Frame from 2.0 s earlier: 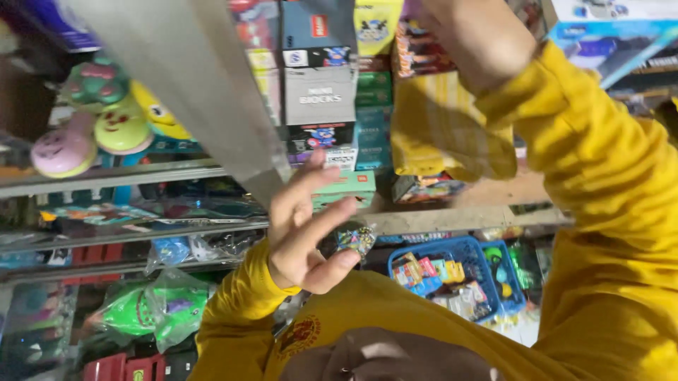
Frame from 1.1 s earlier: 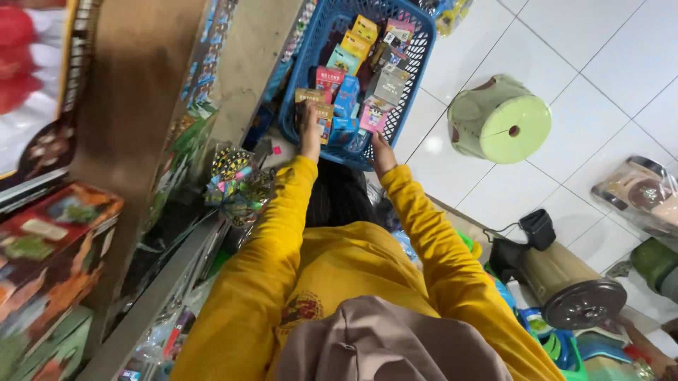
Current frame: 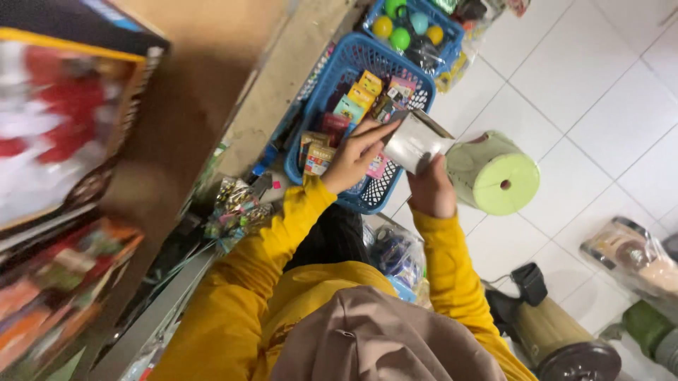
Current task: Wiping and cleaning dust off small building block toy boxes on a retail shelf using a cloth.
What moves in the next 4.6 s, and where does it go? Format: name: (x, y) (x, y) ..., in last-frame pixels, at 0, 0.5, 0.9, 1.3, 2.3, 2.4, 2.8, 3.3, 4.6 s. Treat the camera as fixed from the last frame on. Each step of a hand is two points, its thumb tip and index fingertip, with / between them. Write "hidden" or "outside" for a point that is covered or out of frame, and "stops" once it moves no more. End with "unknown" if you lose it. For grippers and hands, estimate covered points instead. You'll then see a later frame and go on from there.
grey Mini Blocks box: (416, 143) (314, 255) (98, 366) (134, 359) (90, 372) (129, 372) outside outside outside
yellow striped cloth: hidden hidden hidden hidden hidden outside (420, 45) (412, 68) (358, 306)
left hand: (383, 143)/(395, 121) (308, 276)/(269, 247) (208, 312)/(86, 225) (117, 338)/(73, 187) (221, 263)/(101, 157) (227, 255)/(112, 149) (255, 286)/(141, 156) (245, 293)/(129, 162) (246, 335)/(145, 189)
right hand: (441, 155)/(423, 136) (422, 219)/(405, 134) (315, 99)/outside outside (355, 237)/outside (372, 188)/outside (420, 92)/(406, 17) (421, 77)/(401, 21) (387, 205)/(374, 108)

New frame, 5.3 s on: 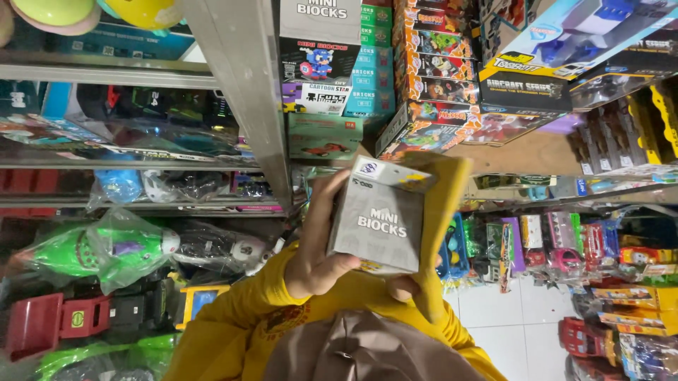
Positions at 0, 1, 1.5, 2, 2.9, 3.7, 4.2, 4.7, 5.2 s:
grey Mini Blocks box: (381, 219) (364, 206) (372, 208) (349, 230) (352, 243) (347, 241) (334, 226) (331, 222) (342, 234)
yellow striped cloth: (440, 233) (410, 250) (444, 203) (401, 214) (409, 222) (398, 217) (398, 223) (391, 235) (390, 225)
left hand: (357, 252)/(345, 164) (345, 242)/(326, 159) (363, 255)/(337, 168) (366, 281)/(355, 184) (361, 286)/(362, 203) (352, 274)/(346, 195) (344, 259)/(335, 183) (349, 260)/(333, 181) (361, 263)/(341, 182)
right hand: (420, 244)/(431, 203) (432, 233)/(426, 182) (465, 240)/(445, 187) (387, 254)/(376, 214) (406, 271)/(381, 223) (411, 262)/(382, 220) (412, 275)/(381, 232) (396, 285)/(371, 246) (408, 257)/(374, 224)

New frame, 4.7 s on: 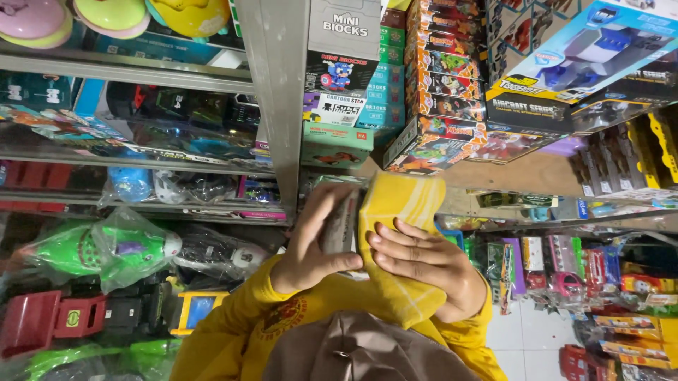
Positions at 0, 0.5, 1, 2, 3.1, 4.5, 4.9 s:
grey Mini Blocks box: (345, 228) (355, 240) (346, 241) (363, 221) (384, 230) (348, 206) (361, 216)
yellow striped cloth: (403, 243) (402, 234) (402, 222) (413, 216) (444, 203) (377, 257) (415, 219)
left hand: (360, 265)/(350, 189) (371, 269)/(357, 190) (363, 268)/(360, 195) (347, 228)/(349, 179) (382, 273)/(366, 172) (356, 223)/(333, 162) (358, 234)/(342, 166)
right hand: (405, 293)/(383, 253) (417, 266)/(387, 232) (411, 262)/(377, 229) (416, 265)/(410, 222) (433, 237)/(444, 218) (336, 285)/(355, 286) (401, 247)/(419, 183)

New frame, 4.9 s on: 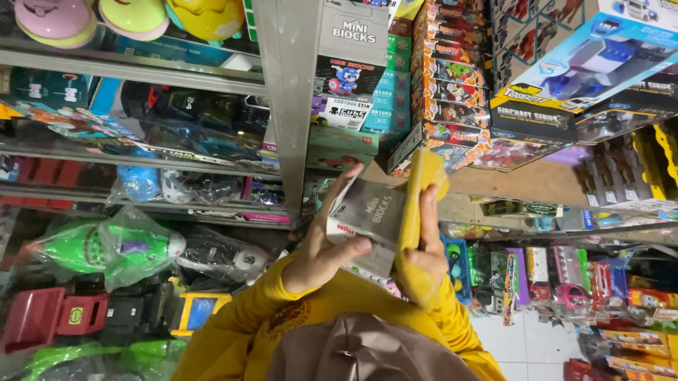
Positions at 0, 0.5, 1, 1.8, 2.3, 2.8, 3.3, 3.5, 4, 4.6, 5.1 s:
grey Mini Blocks box: (368, 220) (362, 216) (352, 214) (370, 232) (364, 227) (355, 218) (362, 231) (366, 241) (380, 227) (387, 245) (383, 230)
yellow striped cloth: (420, 224) (405, 253) (398, 217) (420, 210) (413, 227) (394, 255) (409, 224) (416, 218) (422, 212) (424, 201) (429, 208)
left hand: (364, 238)/(349, 170) (360, 236)/(339, 170) (360, 240)/(339, 171) (364, 244)/(353, 185) (357, 238)/(343, 177) (352, 237)/(345, 174) (356, 245)/(349, 179) (358, 245)/(351, 182) (374, 230)/(346, 187) (364, 278)/(373, 197) (372, 261)/(359, 179)
right hand: (406, 252)/(424, 189) (384, 285)/(415, 228) (395, 239)/(408, 189) (425, 271)/(421, 219) (410, 250)/(414, 204) (374, 300)/(376, 294) (389, 247)/(419, 182) (414, 247)/(420, 179) (452, 233)/(432, 191) (454, 236)/(439, 189) (447, 229)/(436, 186)

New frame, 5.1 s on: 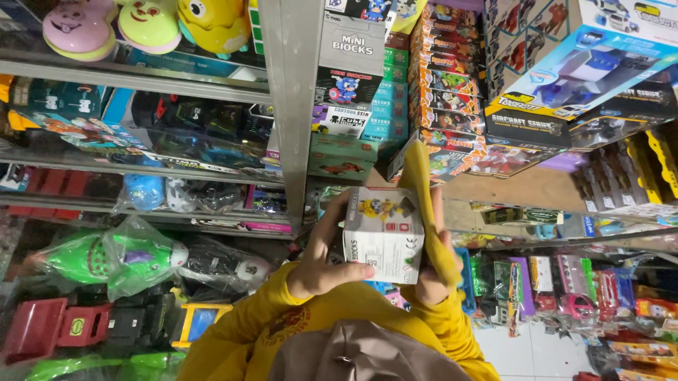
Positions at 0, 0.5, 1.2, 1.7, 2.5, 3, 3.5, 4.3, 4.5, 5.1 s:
grey Mini Blocks box: (381, 235) (375, 235) (389, 251) (376, 227) (361, 232) (376, 235) (368, 220) (377, 250) (375, 227) (377, 241)
yellow striped cloth: (427, 214) (418, 253) (437, 254) (420, 255) (402, 232) (421, 233) (406, 242) (415, 213) (417, 228) (421, 225)
left hand: (371, 266)/(357, 187) (359, 267)/(346, 179) (364, 282)/(369, 215) (363, 265)/(352, 199) (350, 274)/(344, 211) (355, 271)/(356, 212) (361, 268)/(357, 207) (353, 282)/(357, 217) (356, 265)/(353, 202) (357, 269)/(358, 205)
right hand: (444, 234)/(433, 193) (443, 301)/(427, 242) (416, 285)/(409, 212) (441, 301)/(427, 215) (415, 261)/(400, 195) (443, 271)/(433, 190) (418, 282)/(418, 204) (445, 244)/(426, 180) (439, 261)/(424, 192) (443, 255)/(428, 187)

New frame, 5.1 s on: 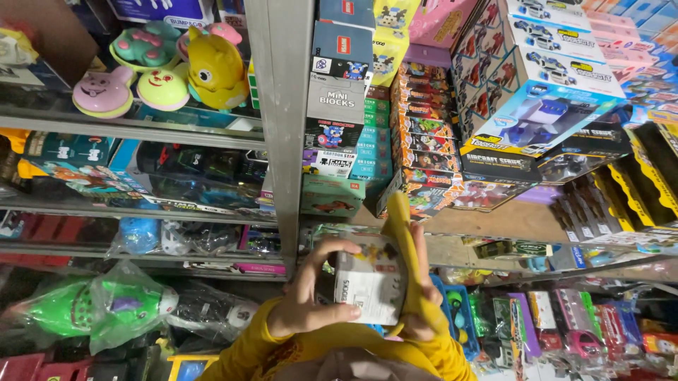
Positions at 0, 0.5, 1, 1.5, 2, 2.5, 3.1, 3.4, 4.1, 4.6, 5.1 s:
grey Mini Blocks box: (368, 278) (352, 253) (353, 249) (374, 274) (349, 246) (355, 258) (359, 264) (356, 262) (358, 269) (345, 264) (354, 267)
yellow striped cloth: (409, 262) (392, 266) (388, 254) (410, 231) (383, 271) (392, 254) (396, 263) (392, 264) (394, 262) (380, 266) (390, 246)
left hand: (350, 306)/(348, 245) (351, 279)/(331, 230) (352, 262)/(334, 208) (363, 295)/(351, 234) (350, 275)/(331, 219) (353, 290)/(335, 235) (359, 295)/(339, 239) (361, 300)/(341, 244) (354, 297)/(333, 246) (350, 286)/(328, 242) (354, 285)/(330, 242)
right hand: (429, 289)/(413, 226) (407, 293)/(394, 233) (399, 281)/(397, 226) (443, 245)/(413, 206) (397, 298)/(392, 240) (405, 278)/(392, 216) (409, 283)/(398, 224) (405, 283)/(395, 228) (412, 283)/(392, 229) (390, 320)/(393, 269) (405, 304)/(402, 239)

